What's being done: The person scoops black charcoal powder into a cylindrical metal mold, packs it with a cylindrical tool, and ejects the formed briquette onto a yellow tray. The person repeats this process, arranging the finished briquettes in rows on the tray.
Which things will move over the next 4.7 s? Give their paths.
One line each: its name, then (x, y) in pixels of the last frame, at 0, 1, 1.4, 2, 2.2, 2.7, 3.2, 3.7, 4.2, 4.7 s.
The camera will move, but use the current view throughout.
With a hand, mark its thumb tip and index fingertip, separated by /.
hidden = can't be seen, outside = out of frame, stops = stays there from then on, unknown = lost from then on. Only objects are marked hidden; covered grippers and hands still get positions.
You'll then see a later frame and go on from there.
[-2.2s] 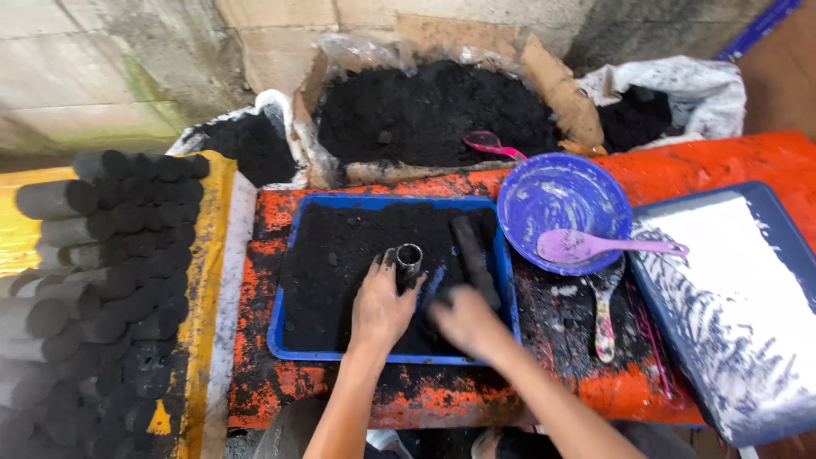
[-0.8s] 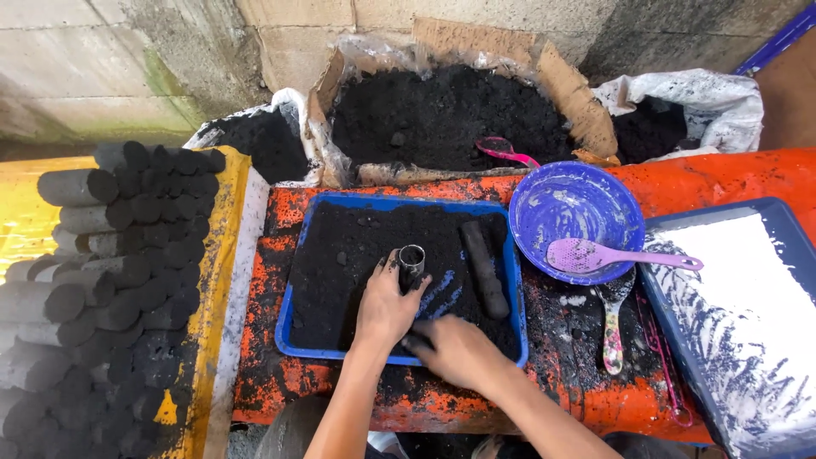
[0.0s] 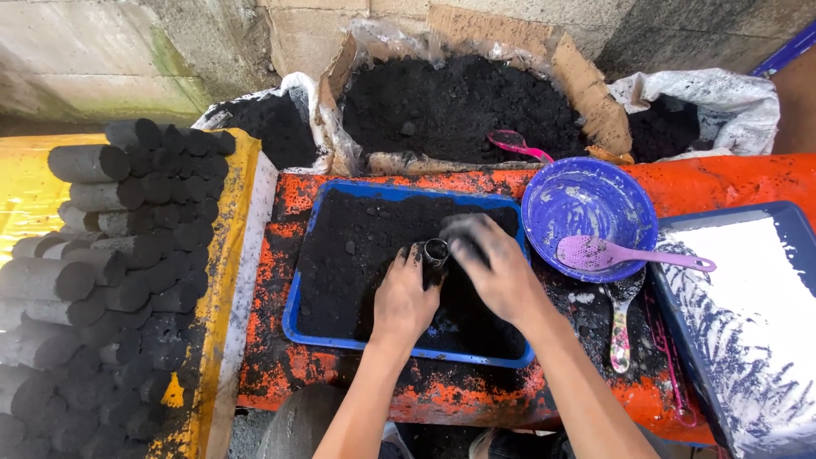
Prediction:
cylindrical metal mold: (435, 260) (435, 261) (430, 258) (439, 264) (431, 262) (441, 263) (435, 263) (434, 264) (431, 261) (451, 269)
black cylindrical tamping rod: (485, 234) (485, 234) (485, 234) (485, 234) (485, 234) (485, 234) (485, 234) (485, 234) (487, 253) (518, 223)
left hand: (436, 275)/(421, 248) (441, 275)/(425, 245) (443, 271)/(419, 246) (433, 284)/(427, 248) (431, 283)/(425, 247) (433, 277)/(428, 247) (443, 279)/(428, 248) (442, 276)/(428, 252) (443, 274)/(424, 250) (455, 284)/(439, 257)
right hand: (452, 242)/(441, 232) (490, 271)/(460, 249) (473, 276)/(435, 252) (454, 278)/(432, 266) (463, 271)/(444, 252) (459, 277)/(444, 277) (462, 275)/(439, 257) (458, 277)/(439, 266) (494, 295)/(499, 242) (535, 223)/(563, 207)

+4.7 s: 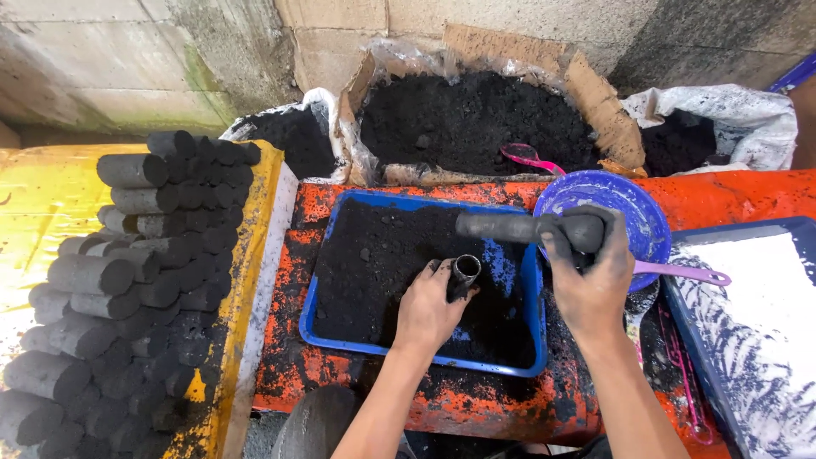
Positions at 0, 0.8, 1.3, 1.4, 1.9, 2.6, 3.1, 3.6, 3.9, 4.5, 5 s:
cylindrical metal mold: (464, 275) (456, 283) (456, 285) (455, 283) (455, 284) (450, 288) (446, 293) (469, 309) (448, 338) (471, 360) (541, 336)
black cylindrical tamping rod: (529, 229) (500, 244) (460, 267) (457, 261) (458, 261) (462, 266) (460, 260) (520, 385) (480, 398) (478, 411) (522, 392)
black charcoal briquette: hidden hidden hidden hidden hidden hidden hidden hidden hidden (457, 270) (473, 255)
left hand: (468, 291)/(453, 264) (471, 289)/(456, 271) (474, 297)/(449, 269) (474, 293)/(451, 266) (470, 296)/(450, 271) (471, 300)/(461, 280) (474, 299)/(458, 282) (447, 277)/(441, 261) (442, 273)/(453, 283) (490, 311)/(479, 312) (439, 283)/(421, 266)
right hand: (547, 232)/(574, 216) (500, 231)/(553, 256) (453, 247)/(486, 245) (453, 249)/(481, 245) (456, 256)/(470, 241) (465, 270)/(442, 228) (451, 264)/(464, 218) (516, 414)/(563, 375) (467, 428)/(493, 420) (466, 390)/(454, 397) (531, 376)/(490, 383)

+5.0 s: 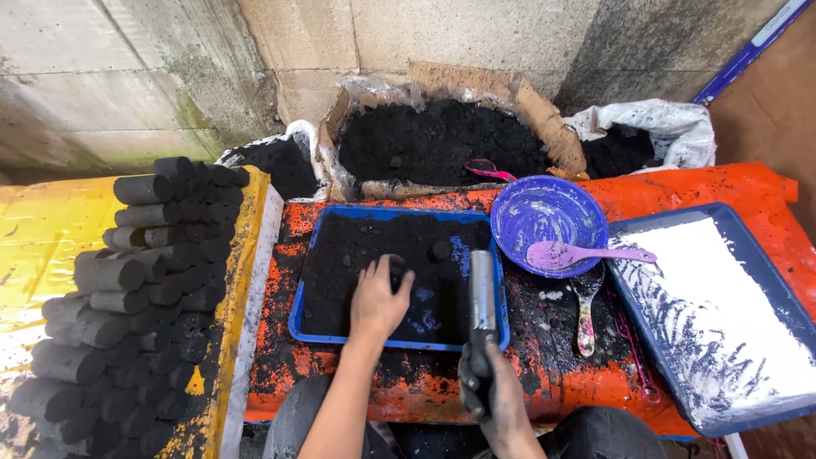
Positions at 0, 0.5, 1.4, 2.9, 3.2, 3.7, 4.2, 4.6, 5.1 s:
cylindrical metal mold: (482, 291) (490, 279) (481, 239) stops
black cylindrical tamping rod: (482, 353) (493, 340) hidden (490, 289) stops
left hand: (410, 272)/(395, 261) (425, 288)/(416, 273) (418, 281)/(402, 246) (424, 244)/(415, 253) (416, 252)/(402, 243) (418, 257)/(414, 251) (411, 252)/(410, 252) (424, 258)/(412, 273) (413, 254)/(402, 252)
right hand: (491, 343)/(458, 353) (489, 326)/(473, 348) (435, 271)/(429, 242) (432, 281)/(435, 261) (437, 284)/(436, 262) (438, 273)/(434, 261) (442, 267)/(437, 257) stops

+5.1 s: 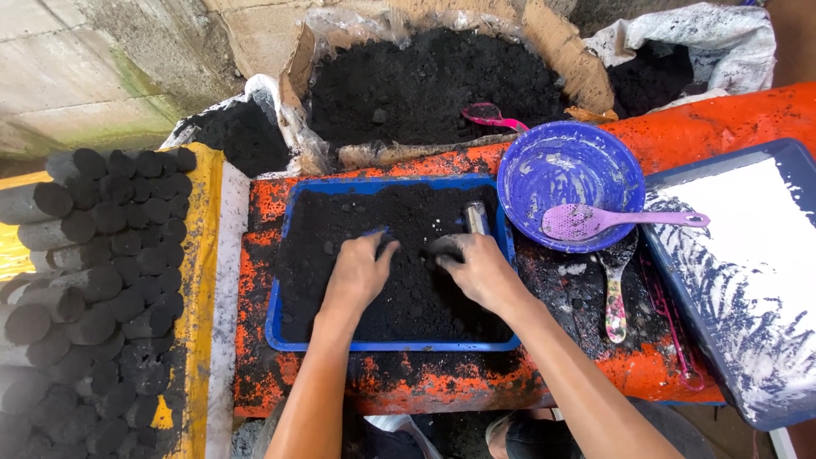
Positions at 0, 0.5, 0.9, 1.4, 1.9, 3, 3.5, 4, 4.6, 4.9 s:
left hand: (397, 245)/(386, 240) (464, 325)/(435, 235) (415, 253)/(415, 250) (391, 248)/(393, 253) (423, 224)/(371, 199) (418, 235)/(402, 240) (404, 261)/(387, 242) (419, 256)/(398, 250) (441, 226)/(442, 219) (420, 223)/(411, 256)
right hand: (436, 260)/(427, 253) (441, 245)/(447, 229) (456, 234)/(456, 226) (457, 249)/(456, 235) (459, 255)/(460, 238) (468, 257)/(465, 245) (469, 258)/(465, 245) (462, 257)/(462, 244) (460, 244)/(461, 233) (461, 245)/(467, 235)

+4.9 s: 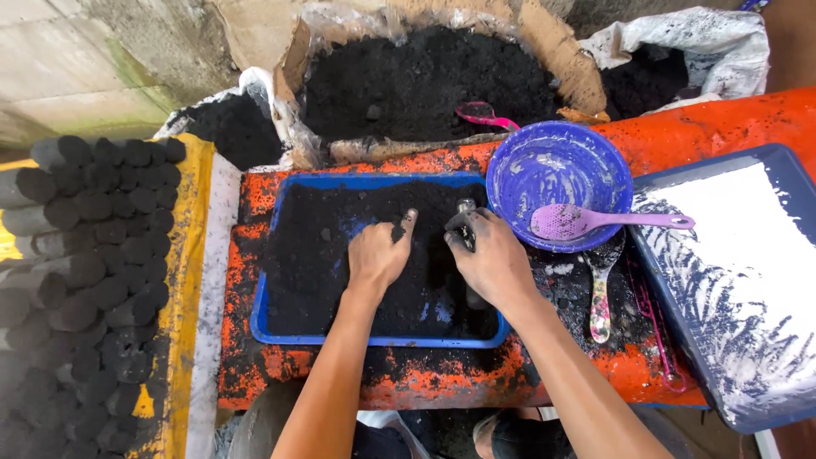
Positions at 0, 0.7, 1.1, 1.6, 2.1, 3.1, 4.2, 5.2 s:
left hand: (407, 219)/(399, 251) (407, 299)/(382, 249) (424, 274)/(424, 236) (411, 236)/(405, 250) (427, 235)/(396, 207) (423, 252)/(438, 217) (414, 240)/(423, 227) (446, 286)/(396, 231)
right hand: (447, 240)/(453, 231) (445, 267)/(434, 258) (429, 263)/(427, 253) (444, 260)/(447, 236) (452, 263)/(459, 242) (451, 241)/(457, 220) (446, 255)/(447, 231) (444, 252)/(446, 229)

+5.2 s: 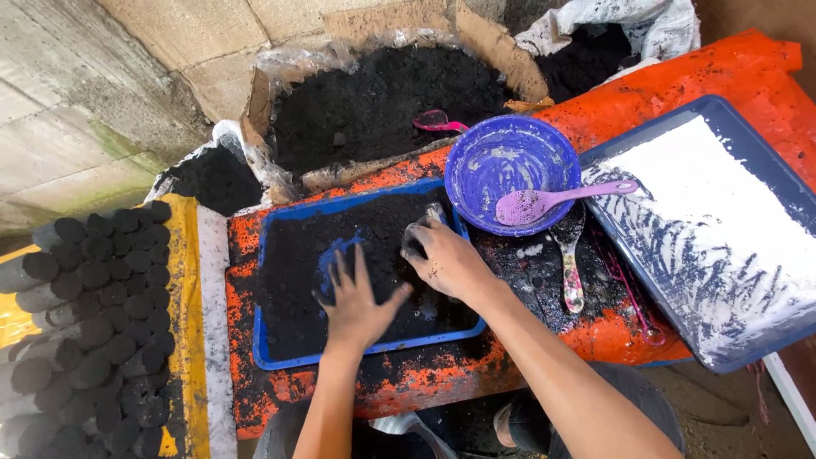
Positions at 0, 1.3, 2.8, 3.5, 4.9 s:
left hand: (411, 286)/(360, 245) (410, 282)/(411, 257) (350, 275)/(338, 260) (340, 266)/(330, 255) (331, 260)/(330, 254)
right hand: (406, 256)/(407, 235) (416, 246)/(420, 230) (389, 260)/(387, 248) (349, 321)/(348, 297) (349, 272)/(351, 233)

